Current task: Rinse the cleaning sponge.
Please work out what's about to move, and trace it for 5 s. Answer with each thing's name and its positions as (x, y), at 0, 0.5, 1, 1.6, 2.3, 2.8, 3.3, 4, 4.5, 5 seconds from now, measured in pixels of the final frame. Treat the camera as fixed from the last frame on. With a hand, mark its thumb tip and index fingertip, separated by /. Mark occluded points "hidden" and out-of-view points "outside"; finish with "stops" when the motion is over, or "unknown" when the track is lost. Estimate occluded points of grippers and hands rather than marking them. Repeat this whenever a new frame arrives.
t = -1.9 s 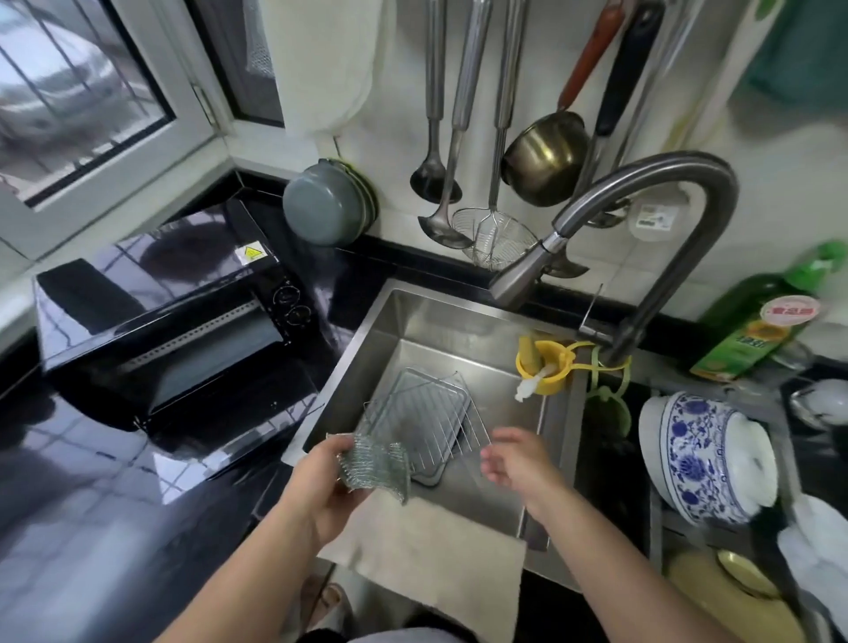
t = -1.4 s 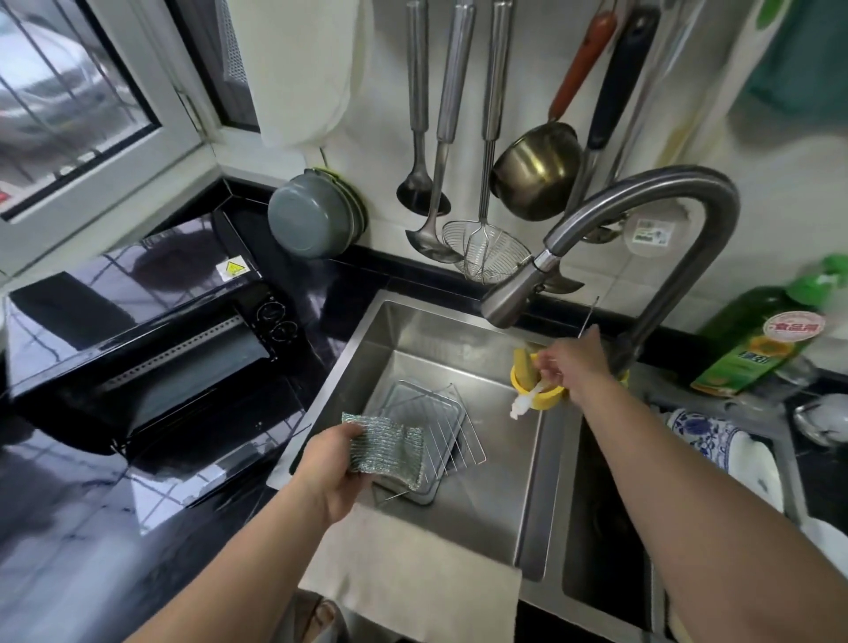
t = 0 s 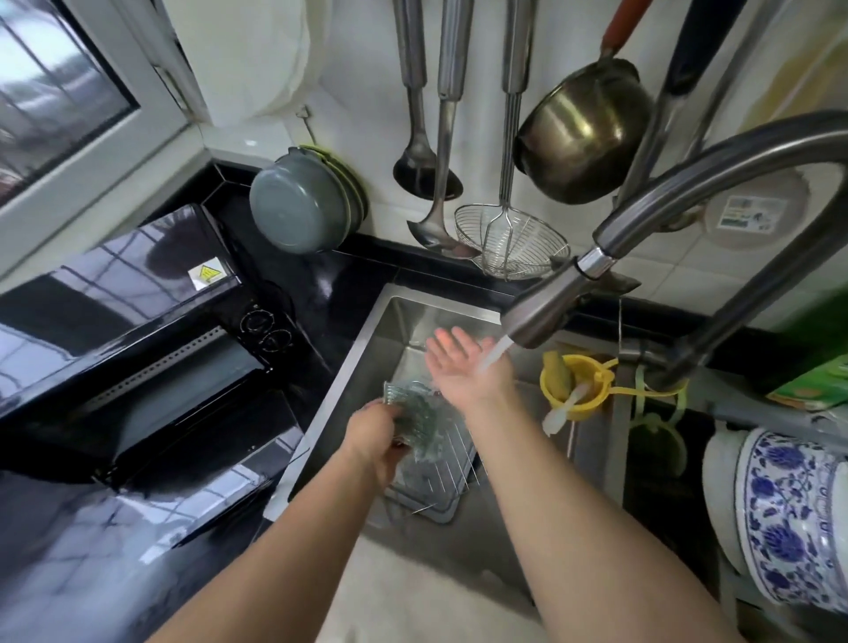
green mesh cleaning sponge: (413, 419) (412, 424) (492, 403) (459, 406) (472, 406) (472, 396) (451, 392) (458, 394) (462, 396) (484, 392)
left hand: (401, 416)/(413, 403) (402, 419)/(412, 409) (464, 398)/(477, 387) (445, 378)/(468, 389) (470, 360)/(481, 391) (462, 362)/(488, 376) (451, 400)/(459, 380) (492, 347)/(489, 379) (440, 368)/(441, 360) (453, 378)/(447, 369)
right hand: (476, 335)/(446, 332) (444, 392)/(423, 385) (526, 421)/(509, 419) (530, 411)/(520, 393) (550, 407)/(544, 402) (553, 420)/(548, 413) (545, 422)/(543, 414) (538, 425)/(534, 417) (504, 364)/(471, 375) (494, 380)/(499, 362)

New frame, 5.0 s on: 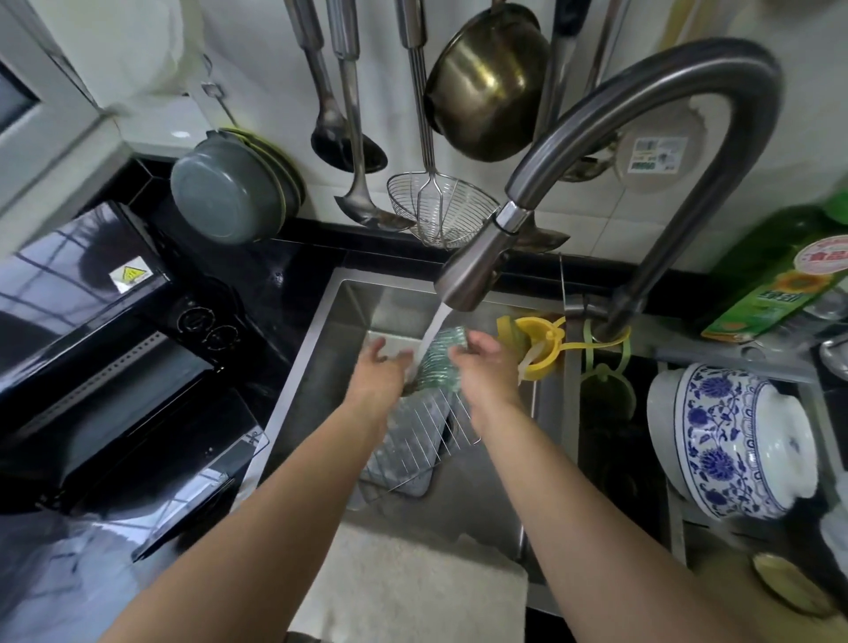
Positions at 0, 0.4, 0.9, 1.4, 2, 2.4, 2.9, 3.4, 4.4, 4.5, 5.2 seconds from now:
green mesh cleaning sponge: (439, 363) (429, 373) (426, 372) (422, 370) (375, 400) (388, 405) (409, 412) (456, 482) (605, 406) (605, 403) (608, 398)
thin metal faucet lever: (562, 282) (562, 282) (562, 282) (587, 265) (579, 275) stops
left hand: (407, 353)/(401, 345) (403, 344)/(437, 351) (424, 347)/(426, 342) (423, 339)/(434, 346) (384, 399)/(387, 375) (395, 353)/(389, 374) (418, 317)/(402, 367) (463, 449)/(458, 453) (406, 486)/(417, 479) (402, 487)/(414, 482) (392, 490)/(408, 485)
right hand: (447, 350)/(450, 332) (506, 335)/(504, 328) (507, 340)/(493, 338) (567, 323)/(565, 287) (487, 437)/(475, 432) (481, 433)/(468, 427) (503, 455)/(499, 450) (452, 510)/(453, 455) (594, 433)/(616, 412) (592, 427)/(614, 409) (579, 371)/(561, 413)

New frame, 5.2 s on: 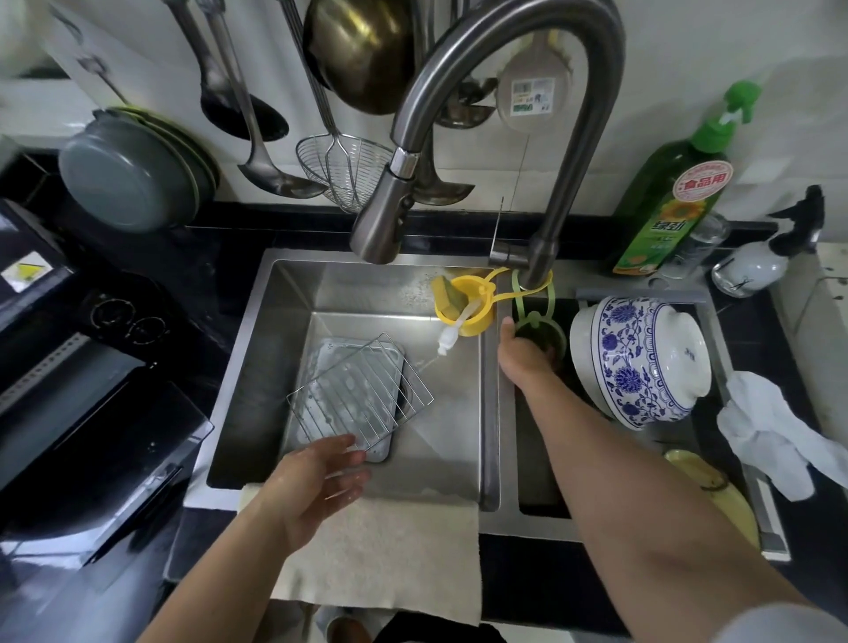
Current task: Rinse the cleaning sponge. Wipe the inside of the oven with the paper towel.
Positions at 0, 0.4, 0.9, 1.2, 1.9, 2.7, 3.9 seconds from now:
white paper towel: (775, 432) (775, 432) (801, 441) (755, 405) (268, 483) (75, 494) (50, 514)
left hand: (341, 450)/(358, 445) (390, 439)/(402, 430) (443, 459)/(419, 387) (452, 462)/(458, 439) (228, 497)/(261, 474) outside outside
right hand: (509, 317)/(500, 360) (498, 419)/(497, 397) (732, 444)/(726, 431) (721, 442)/(722, 426) (334, 449)/(337, 465) (58, 435)/(55, 413) (13, 554)/outside

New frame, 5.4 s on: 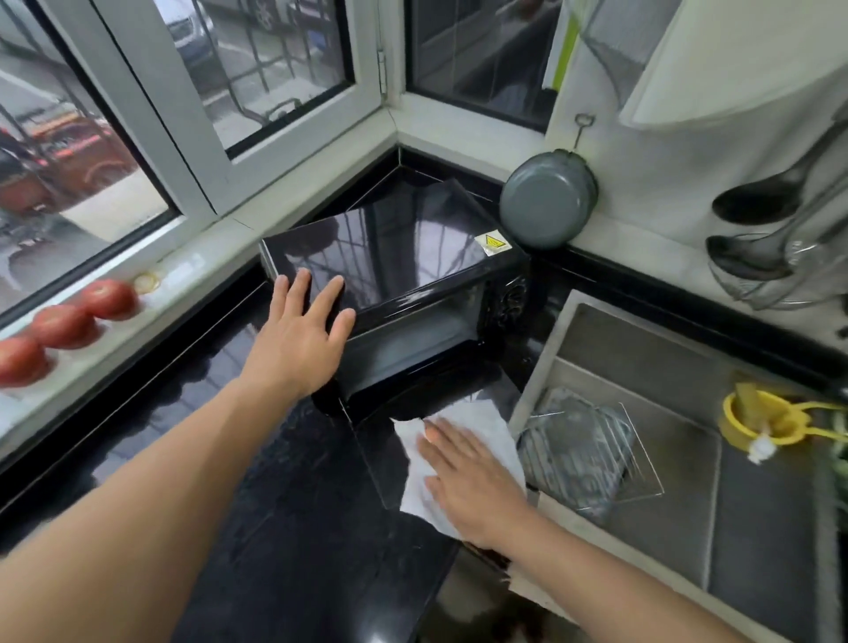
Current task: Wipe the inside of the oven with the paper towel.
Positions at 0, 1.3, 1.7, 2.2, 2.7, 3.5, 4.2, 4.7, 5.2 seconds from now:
white paper towel: (458, 464) (513, 286) (518, 267) (565, 263) (482, 273) (503, 293) (301, 403) (326, 405) (291, 384)
black toaster oven: (395, 294) (409, 325) (413, 347) (445, 373) (409, 351) (412, 375) (427, 358) (420, 349) (411, 345)
left hand: (347, 310)/(334, 277) (419, 502)/(414, 486) (410, 548)/(404, 520) (386, 615)/(386, 569) (376, 556)/(348, 520) (310, 479)/(209, 412) (312, 434)/(259, 405) (298, 447)/(253, 412) (302, 436)/(248, 412)
right hand: (429, 474)/(423, 430) (523, 240)/(507, 226) (536, 216)/(523, 193) (597, 207)/(585, 192) (500, 272)/(485, 232) (451, 301)/(444, 290) (279, 395)/(260, 415) (298, 366)/(277, 380) (281, 384)/(263, 384)

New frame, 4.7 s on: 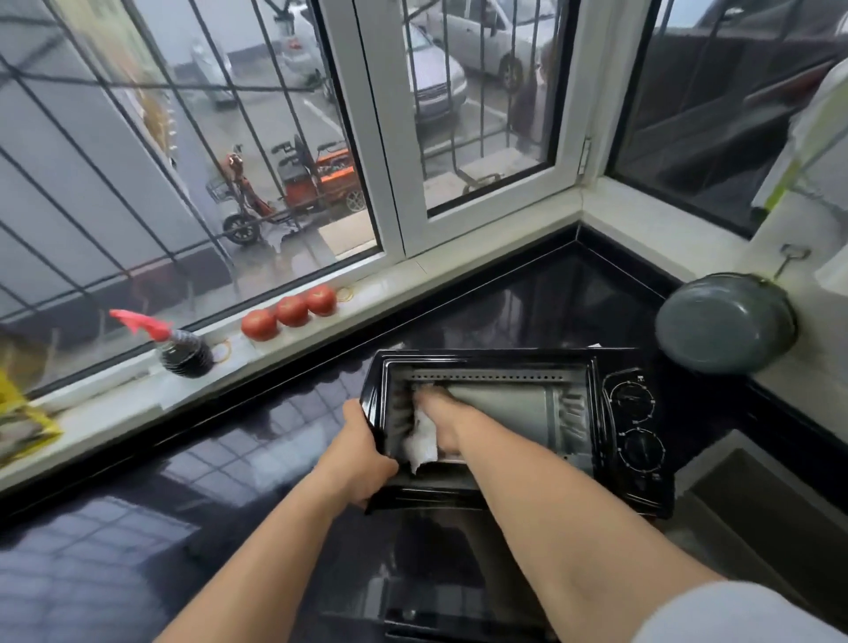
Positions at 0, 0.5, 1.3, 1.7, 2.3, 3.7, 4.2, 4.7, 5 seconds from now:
white paper towel: (423, 437) (399, 413) (406, 432) (403, 417) (417, 398) (473, 405) (409, 446) (407, 435) (446, 477)
left hand: (387, 463)/(367, 422) (393, 456)/(364, 421) (403, 458)/(366, 421) (398, 450)/(363, 416) (390, 459)/(361, 421) (384, 460)/(360, 429) (389, 444)/(378, 443) (399, 385)/(396, 365) (393, 390)/(398, 373)
right hand: (413, 397)/(395, 402) (393, 410)/(380, 406) (390, 392)/(375, 404) (391, 374)/(369, 387) (442, 376)/(455, 382) (523, 384)/(516, 373) (393, 420)/(381, 410) (396, 460)/(390, 464) (485, 474)/(479, 493)

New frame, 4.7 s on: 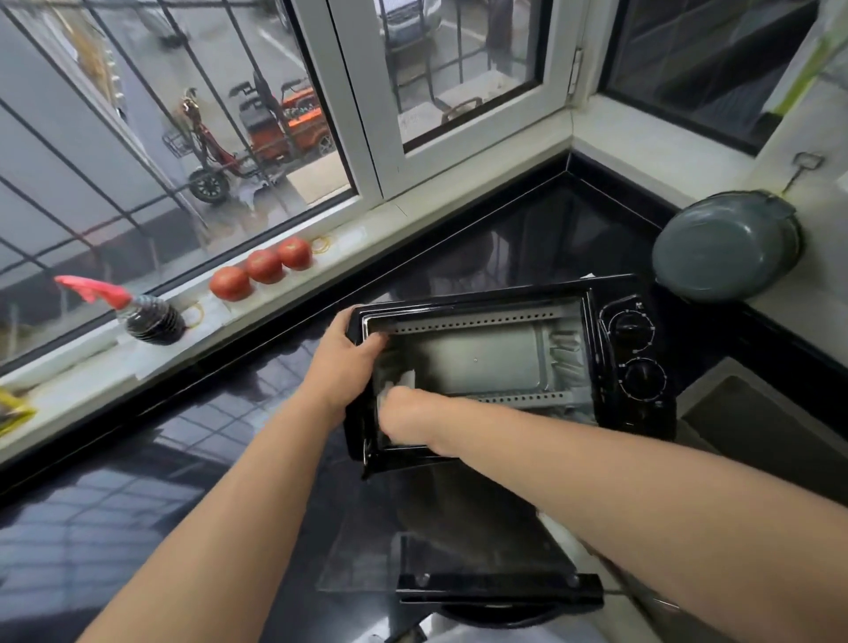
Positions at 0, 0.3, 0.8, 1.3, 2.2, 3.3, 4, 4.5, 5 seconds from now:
white paper towel: (396, 387) (439, 427) (400, 421) (410, 380) (414, 389) (430, 370) (412, 386) (394, 381) (435, 376)
left hand: (383, 336)/(379, 315) (377, 342)/(382, 324) (385, 331)/(387, 320) (377, 308)/(389, 316) (373, 308)/(383, 311) (377, 315)/(385, 320) (374, 313)/(384, 318) (371, 313)/(383, 314) (370, 321)/(379, 319)
right hand: (386, 414)/(381, 418) (479, 421)/(474, 440) (414, 421)/(413, 430) (410, 364)/(394, 362) (409, 354)/(404, 353) (447, 335)/(441, 333) (413, 377)/(407, 382) (384, 358)/(389, 374) (445, 342)/(459, 347)

